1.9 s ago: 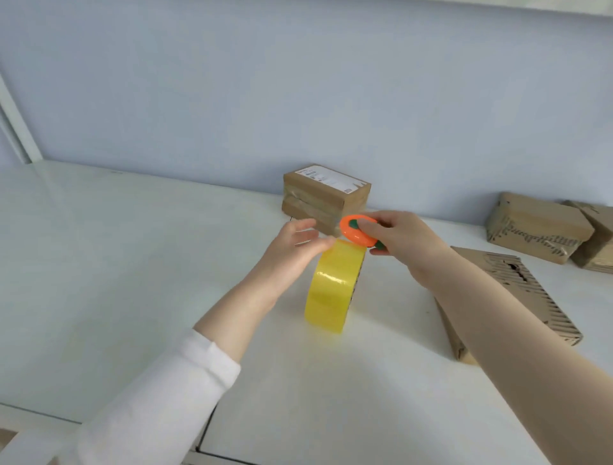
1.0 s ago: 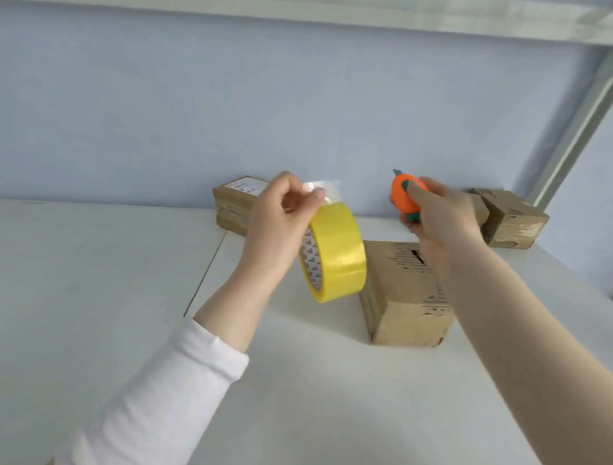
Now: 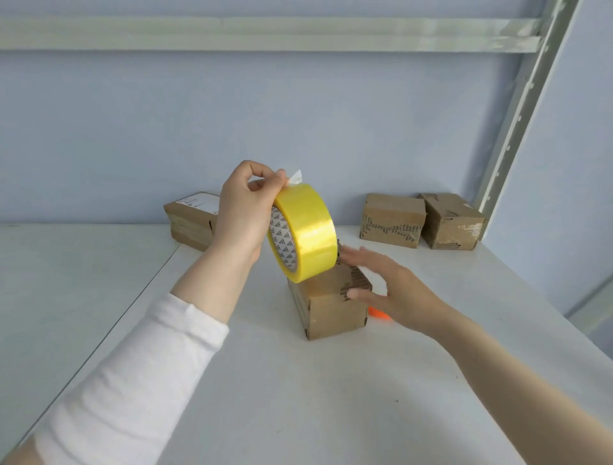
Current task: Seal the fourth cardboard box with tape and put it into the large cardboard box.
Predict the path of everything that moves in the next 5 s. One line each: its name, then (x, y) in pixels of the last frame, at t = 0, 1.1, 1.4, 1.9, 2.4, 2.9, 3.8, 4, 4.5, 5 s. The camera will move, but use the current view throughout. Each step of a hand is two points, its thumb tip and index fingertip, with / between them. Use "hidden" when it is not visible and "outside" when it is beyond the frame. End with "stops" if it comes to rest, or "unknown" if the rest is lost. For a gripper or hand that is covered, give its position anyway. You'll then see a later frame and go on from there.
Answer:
yellow packing tape roll: (302, 233) (354, 242) (360, 239) (350, 241) (350, 241) (354, 246) (379, 319) (376, 315) (369, 307) (370, 310)
small cardboard box with black print: (330, 295) (322, 288) (322, 288) (322, 288) (322, 288) (322, 288) (324, 291) (322, 286) (324, 281) (321, 279)
left hand: (281, 169)/(274, 178) (324, 191)/(323, 195) (322, 204)/(320, 209) (326, 237)/(323, 241) (330, 234)/(311, 240) (333, 242)/(327, 252) (348, 236)/(351, 228) (357, 240)/(357, 227) (366, 253)/(372, 240) (366, 257)/(376, 243)
right hand: (345, 290)/(338, 251) (357, 239)/(348, 241) (352, 183)/(341, 222) (344, 185)/(340, 224) (344, 184)/(338, 225) (362, 238)/(347, 246) (383, 318)/(372, 324) (372, 310)/(365, 316) (363, 303)/(358, 309) (367, 310)/(360, 312)

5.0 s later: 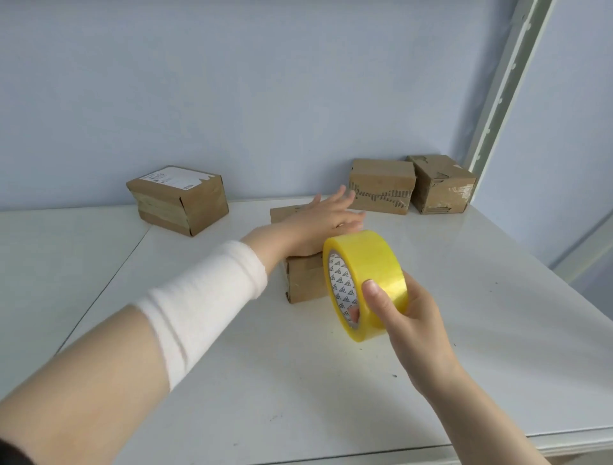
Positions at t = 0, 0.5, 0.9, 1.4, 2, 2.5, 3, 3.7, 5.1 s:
yellow packing tape roll: (365, 285) (347, 203) (312, 156) (321, 163) (334, 167) (335, 253) (337, 208) (301, 196) (329, 290)
small cardboard box with black print: (308, 254) (289, 246) (291, 245) (296, 248) (302, 241) (286, 246) (269, 246) (291, 272) (261, 278)
left hand: (357, 226)/(366, 211) (310, 219)/(316, 210) (294, 187)/(303, 197) (299, 190)/(307, 197) (296, 187)/(302, 199) (298, 187)/(311, 194) (301, 225)/(291, 189) (279, 222)/(283, 217) (291, 272)/(293, 238)
right hand: (362, 285)/(354, 287) (368, 139)/(341, 178) (312, 131)/(302, 156) (321, 160)/(309, 177) (324, 182)/(314, 188) (332, 263)/(332, 272) (351, 174)/(332, 200) (299, 197)/(293, 203) (347, 252)/(319, 265)

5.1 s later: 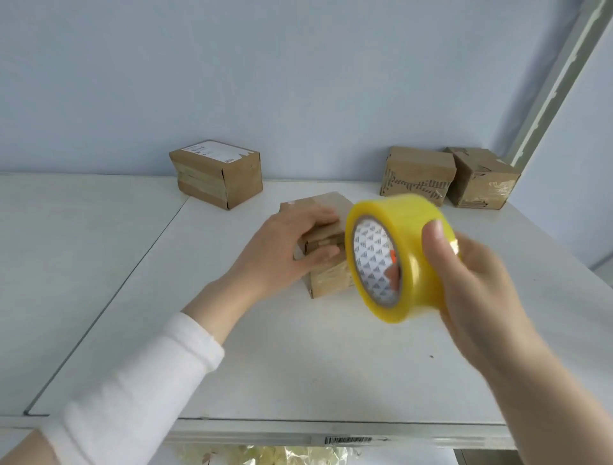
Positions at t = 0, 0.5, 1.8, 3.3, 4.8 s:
yellow packing tape roll: (399, 257) (363, 132) (361, 218) (325, 175) (388, 278)
small cardboard box with black print: (324, 244) (329, 217) (318, 215) (322, 246) (321, 246)
left hand: (337, 247)/(340, 216) (327, 161)/(320, 163) (310, 155)/(306, 163) (288, 197)/(297, 196) (318, 209)/(330, 195)
right hand: (430, 218)/(385, 235) (363, 75)/(342, 111) (367, 224)/(356, 222) (326, 151)/(309, 176) (386, 228)/(376, 267)

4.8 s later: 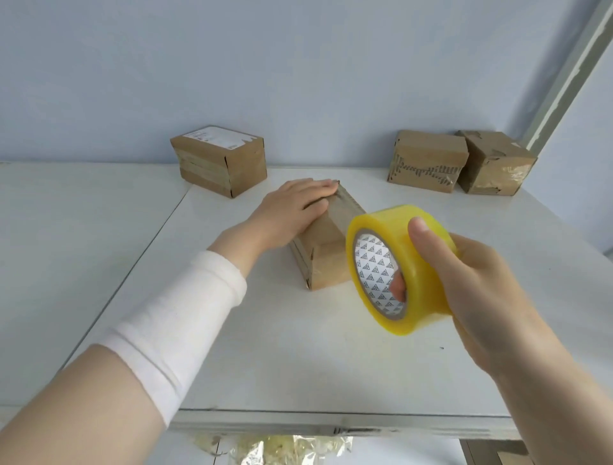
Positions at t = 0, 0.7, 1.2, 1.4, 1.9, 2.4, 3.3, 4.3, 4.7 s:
yellow packing tape roll: (400, 269) (397, 144) (358, 125) (364, 133) (352, 238) (351, 166) (348, 177) (361, 119) (335, 126)
small cardboard box with black print: (328, 235) (346, 207) (334, 208) (336, 209) (338, 197) (344, 232) (340, 237) (355, 218) (343, 222)
left hand: (324, 197)/(337, 181) (326, 161)/(339, 167) (301, 150)/(315, 162) (302, 149)/(314, 161) (305, 134)/(316, 148) (305, 164)/(313, 179) (302, 185)/(309, 193) (348, 183)/(325, 145) (346, 215)/(312, 159)
right hand: (400, 218)/(386, 258) (403, 54)/(377, 114) (354, 94)/(337, 117) (371, 125)/(340, 147) (366, 229)/(340, 239) (343, 87)/(323, 144) (358, 156)/(335, 186) (362, 20)/(333, 85) (334, 93)/(316, 135)

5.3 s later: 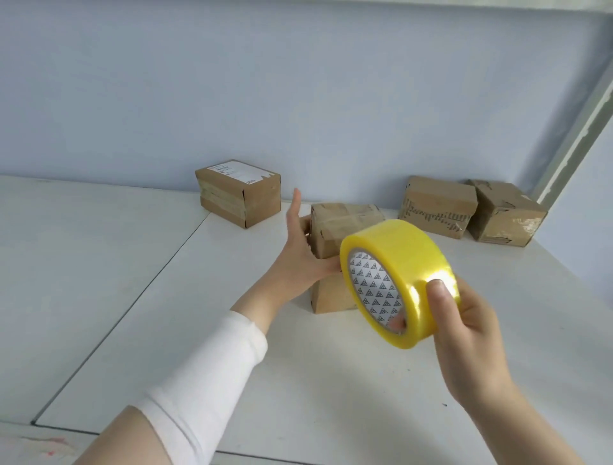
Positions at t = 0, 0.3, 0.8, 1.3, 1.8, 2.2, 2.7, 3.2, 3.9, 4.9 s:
yellow packing tape roll: (398, 283) (406, 234) (349, 198) (383, 229) (402, 334) (370, 289) (372, 304) (369, 303) (358, 307) (362, 304)
orange carrot-shaped cutter: (424, 296) (424, 296) (424, 296) (424, 296) (424, 296) (424, 296) (424, 296) (424, 296) (418, 238) (380, 236)
small cardboard box with black print: (345, 254) (349, 260) (359, 277) (359, 276) (357, 269) (340, 244) (340, 239) (347, 231) stops
left hand: (350, 263)/(296, 195) (349, 245)/(320, 196) (319, 223)/(326, 230) (313, 226)/(323, 230) (316, 218)/(318, 210) (366, 233)/(362, 213) (362, 217)/(358, 208) (350, 247)/(352, 267) (352, 253)/(352, 261) (351, 254)/(350, 262)
right hand: (433, 286)/(405, 301) (466, 194)/(413, 241) (341, 187)/(331, 203) (391, 210)/(374, 243) (415, 316)/(391, 323) (365, 262)/(353, 279) (364, 258)/(352, 283) (417, 262)/(408, 286) (386, 238)/(382, 225) (357, 238)/(339, 232)

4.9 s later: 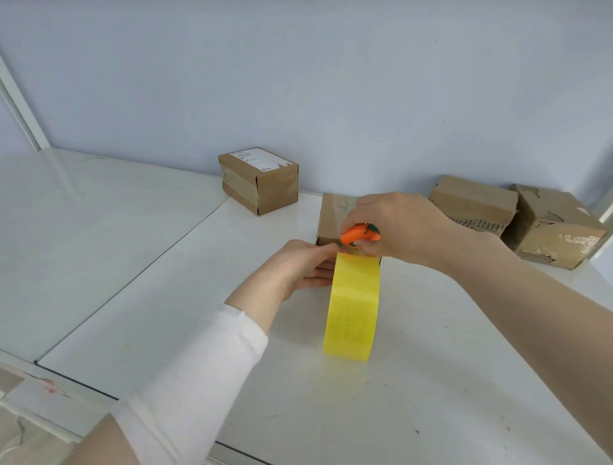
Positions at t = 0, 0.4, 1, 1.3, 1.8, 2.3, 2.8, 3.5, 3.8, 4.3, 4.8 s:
yellow packing tape roll: (351, 306) (351, 306) (351, 303) (350, 305) (352, 305) (352, 307) (335, 320) (209, 254) (231, 250) (234, 240) (266, 210)
orange carrot-shaped cutter: (360, 235) (365, 234) (396, 226) (372, 233) (366, 238) (392, 229) (371, 227) (257, 194) (272, 195) (294, 217) (294, 217)
small cardboard box with black print: (345, 224) (345, 224) (345, 224) (345, 224) (345, 224) (345, 224) (345, 224) (345, 224) (345, 224) (343, 236) (373, 270)
left hand: (347, 252)/(346, 261) (346, 251)/(347, 261) (344, 251)/(346, 260) (345, 250)/(345, 260) (345, 253)/(347, 262) (348, 252)/(348, 259) (335, 249)/(341, 256) (216, 194)/(218, 203) (238, 197)/(220, 181) (258, 183)/(257, 187) (369, 254)/(382, 247)
right hand: (352, 235)/(335, 227) (356, 241)/(342, 231) (390, 231)/(379, 221) (361, 239)/(355, 224) (356, 246)/(347, 236) (382, 237)/(376, 226) (362, 222)/(351, 204) (216, 195)/(222, 176) (234, 184)/(240, 172) (346, 190)/(344, 183) (413, 252)/(430, 257)

